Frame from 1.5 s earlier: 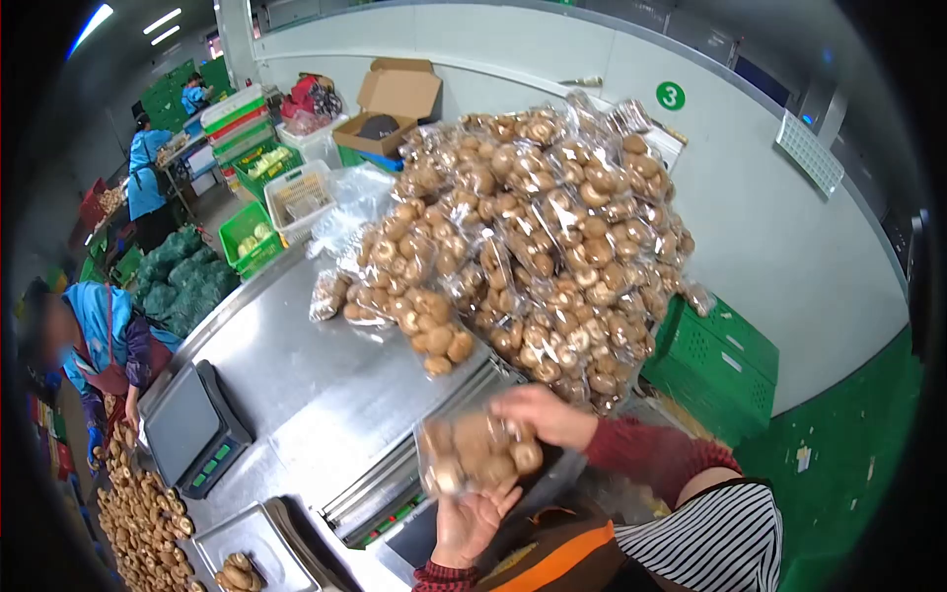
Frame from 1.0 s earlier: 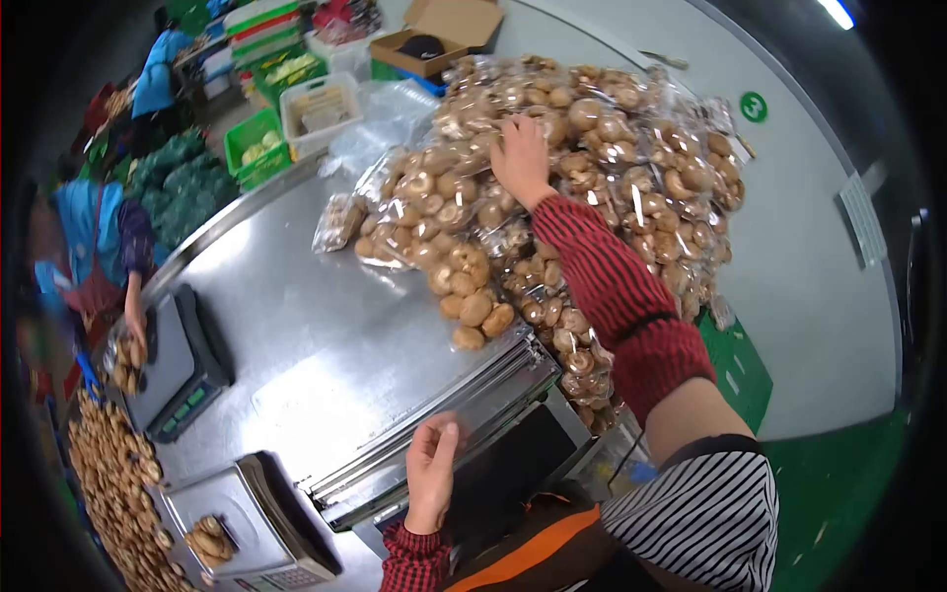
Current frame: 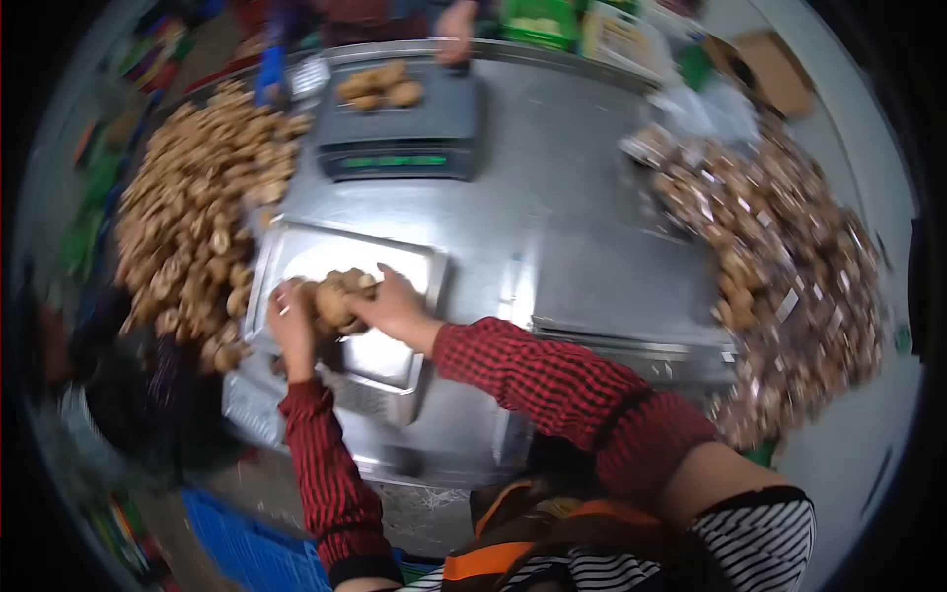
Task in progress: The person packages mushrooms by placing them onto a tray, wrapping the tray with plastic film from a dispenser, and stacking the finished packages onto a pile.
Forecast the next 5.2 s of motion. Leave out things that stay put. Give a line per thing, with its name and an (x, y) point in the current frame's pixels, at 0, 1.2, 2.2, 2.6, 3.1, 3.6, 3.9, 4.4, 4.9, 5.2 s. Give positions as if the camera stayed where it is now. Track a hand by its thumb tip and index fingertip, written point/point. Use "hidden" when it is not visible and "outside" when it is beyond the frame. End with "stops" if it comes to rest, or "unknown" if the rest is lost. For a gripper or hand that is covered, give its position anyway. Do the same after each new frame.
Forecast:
clear tray of mushrooms: (339, 300) (665, 294) (658, 322) (652, 329) (678, 375) (623, 440) (632, 445) (647, 459) (649, 552) (652, 537)
left hand: (287, 283)/(285, 283) (600, 357)/(583, 377) (655, 331)/(636, 282) (624, 341)/(603, 318) (656, 372)/(627, 358) (602, 414)/(596, 402) (607, 421)/(592, 422) (647, 428)/(643, 431) (654, 523)/(654, 513) (660, 506)/(656, 505)
right hand: (349, 298)/(382, 264) (713, 364)/(710, 381) (693, 273)/(685, 296) (702, 287)/(690, 306) (718, 383)/(699, 380) (670, 457)/(658, 460) (676, 459)/(664, 465) (649, 461)/(658, 452) (671, 547)/(666, 534) (789, 539)/(782, 514)

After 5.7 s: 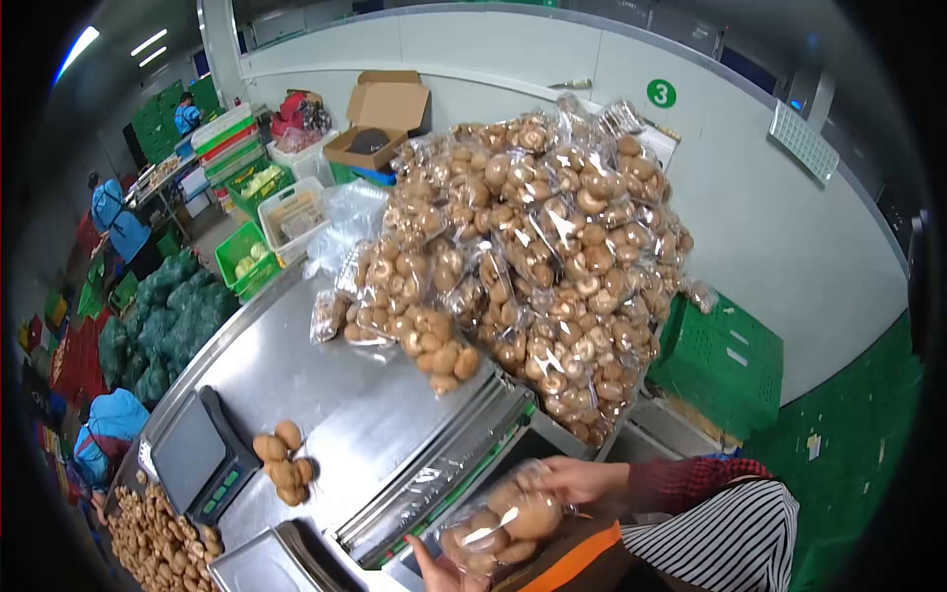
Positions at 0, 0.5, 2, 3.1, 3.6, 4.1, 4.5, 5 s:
clear tray of mushrooms: (500, 525) (498, 91) hidden hidden hidden hidden hidden hidden
clear tray of mushrooms: (438, 349) (438, 349) (438, 349) (392, 433) (402, 440) (492, 516) (525, 508) (541, 571)
left hand: (425, 534)/(455, 512) (408, 437)/(419, 434) (376, 515)/(374, 530) (375, 466)/(341, 443) (348, 473)/(356, 481) (426, 545)/(436, 560) (478, 501)/(473, 513) (555, 553)/(567, 556)
right hand: (526, 475)/(507, 482) (485, 125)/(482, 125) (465, 429)/(482, 423) (406, 387)/(435, 390) (437, 374)/(433, 388) (556, 470)/(552, 485) (575, 466)/(573, 469) (580, 518)/(558, 513)

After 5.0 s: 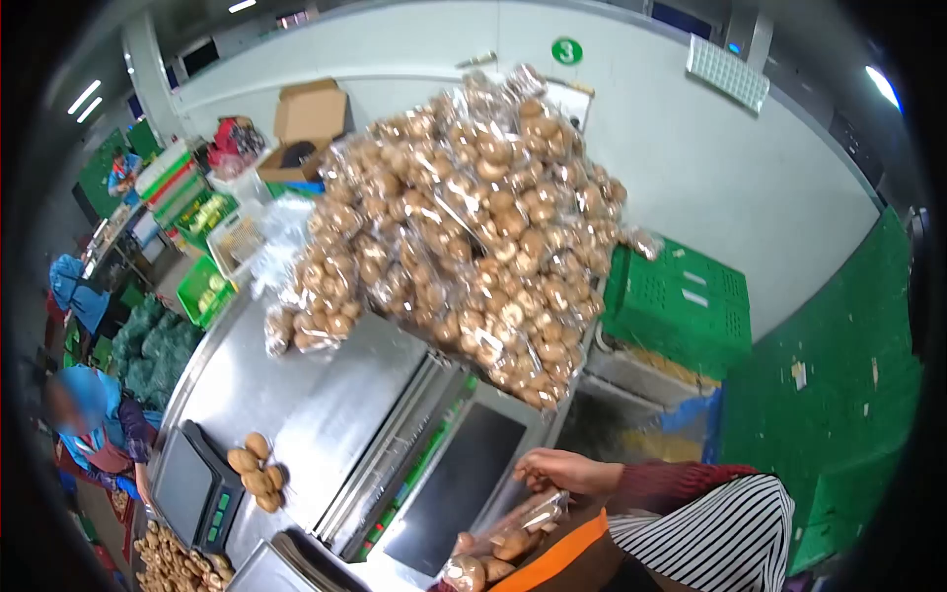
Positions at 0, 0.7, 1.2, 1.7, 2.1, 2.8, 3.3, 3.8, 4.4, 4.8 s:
clear tray of mushrooms: (503, 543) (346, 104) hidden hidden hidden hidden hidden hidden hidden hidden
clear tray of mushrooms: (257, 472) (257, 472) (257, 472) (327, 436) (326, 438) (326, 438) (330, 445) (388, 490) (490, 482) (513, 548)
left hand: (497, 522)/(518, 525) (363, 463)/(372, 467) (278, 499)/(239, 526) (335, 455)/(288, 441) (335, 523)/(331, 538) (270, 455)/(272, 450) (316, 489)/(297, 478) (342, 527)/(358, 535) (428, 491)/(427, 508) (480, 536)/(494, 529)
right hand: (531, 484)/(511, 482) (355, 112)/(357, 123) (214, 451)/(208, 435) (306, 430)/(306, 406) (405, 409)/(425, 396) (309, 362)/(310, 373) (339, 394)/(363, 397) (419, 424)/(421, 436) (529, 435)/(535, 442) (501, 521)/(484, 531)

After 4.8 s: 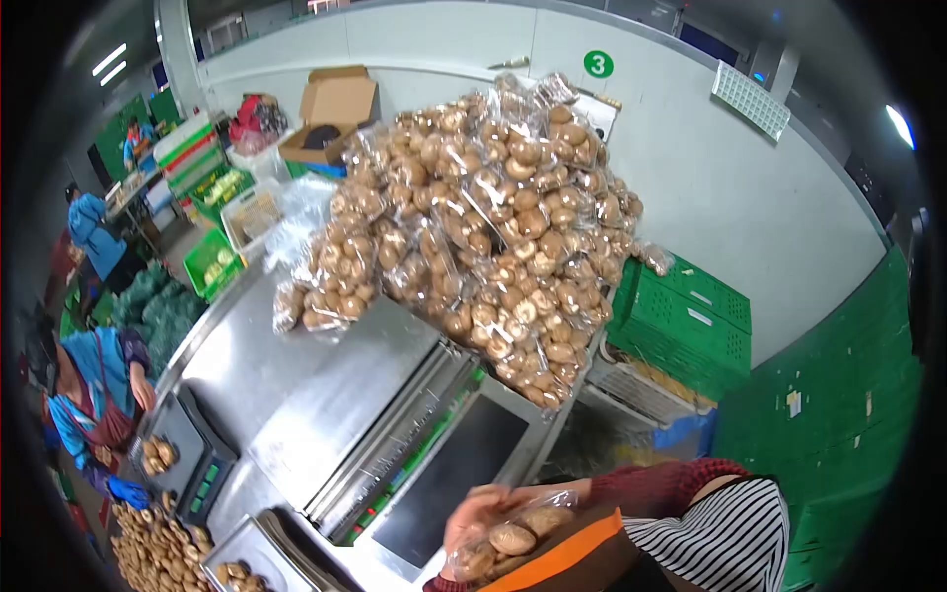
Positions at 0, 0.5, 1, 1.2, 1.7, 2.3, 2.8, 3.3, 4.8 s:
clear tray of mushrooms: (511, 539) (394, 382) (333, 180) hidden hidden hidden hidden hidden hidden
clear tray of mushrooms: (238, 577) (238, 577) (238, 577) (238, 577) outside (258, 546) (338, 392) (341, 395) (350, 413)
left hand: (481, 523)/(495, 517) (382, 460)/(408, 449) (370, 465)/(384, 458) (344, 500)/(358, 492) outside (244, 573)/(237, 568) (315, 407)/(298, 407) (328, 497)/(323, 512) (339, 429)/(302, 422)
right hand: (501, 510)/(482, 520) (400, 334)/(402, 350) (316, 208)/(314, 219) (255, 398)/(263, 406) (238, 567)/(240, 546) (273, 551)/(243, 508) (349, 399)/(348, 351) (425, 391)/(441, 379) (343, 351)/(365, 359)

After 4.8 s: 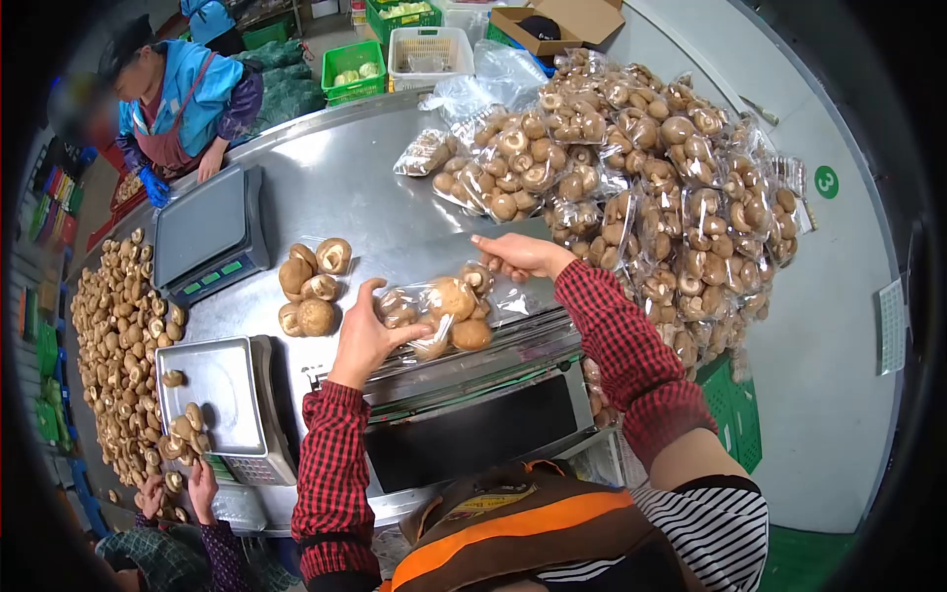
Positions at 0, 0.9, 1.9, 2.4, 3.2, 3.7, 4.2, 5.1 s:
clear tray of mushrooms: (440, 312) (461, 366) (509, 448) (459, 538) (572, 243) hidden hidden hidden
clear tray of mushrooms: (314, 287) (314, 287) (314, 287) (314, 287) (314, 287) (314, 287) (388, 314) (413, 315)
left hand: (427, 331)/(385, 292) (388, 378)/(383, 391) (474, 425)/(464, 433) (269, 428)/(267, 412) (433, 411)/(445, 410) (341, 335)/(255, 325) (403, 351)/(368, 284) (344, 421)/(339, 447)
right hand: (476, 247)/(491, 270) (538, 348)/(528, 358) (568, 433)/(566, 440) (478, 558)/(459, 550) (627, 242)/(621, 225) (351, 221)/(350, 199) (372, 283)/(394, 274) (528, 363)/(546, 380)

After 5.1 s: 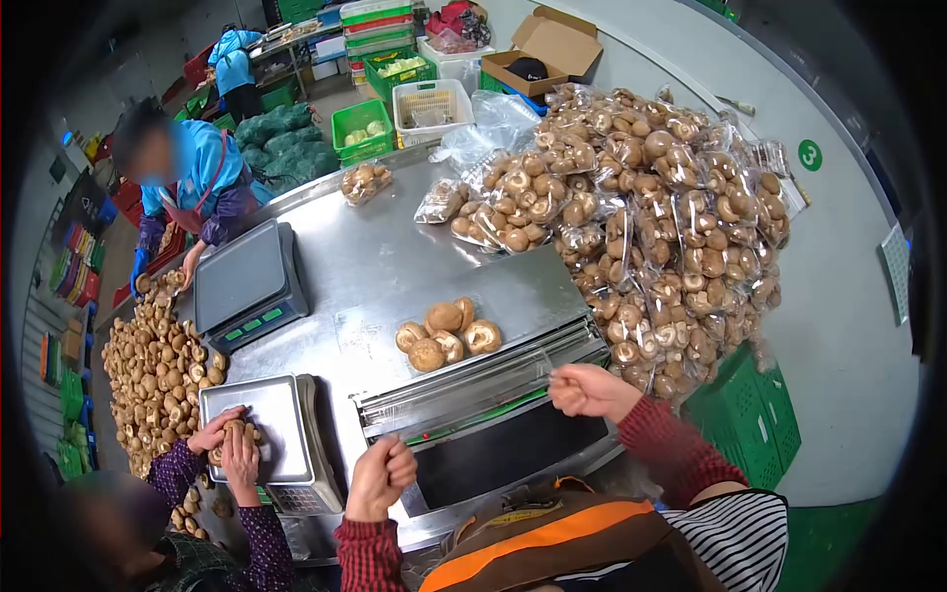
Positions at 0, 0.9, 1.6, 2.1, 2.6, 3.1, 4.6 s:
clear tray of mushrooms: (447, 334) (437, 335) (496, 436) (541, 465) (542, 523) (539, 175) hidden
clear tray of mushrooms: hidden (216, 275) (216, 275) (216, 275) (216, 275) (216, 275) (397, 317)
left hand: (391, 432)/(386, 456) (422, 376)/(387, 329) (427, 446)/(431, 461) (508, 433)/(494, 442) (506, 500)/(532, 508) (419, 408)/(444, 407) (376, 366)/(331, 328)
right hand: (552, 368)/(569, 381) (479, 292)/(509, 314) (564, 405)/(555, 415) (585, 448)/(571, 451) (577, 487)/(559, 474) (581, 169)/(573, 174) (404, 280)/(404, 281)

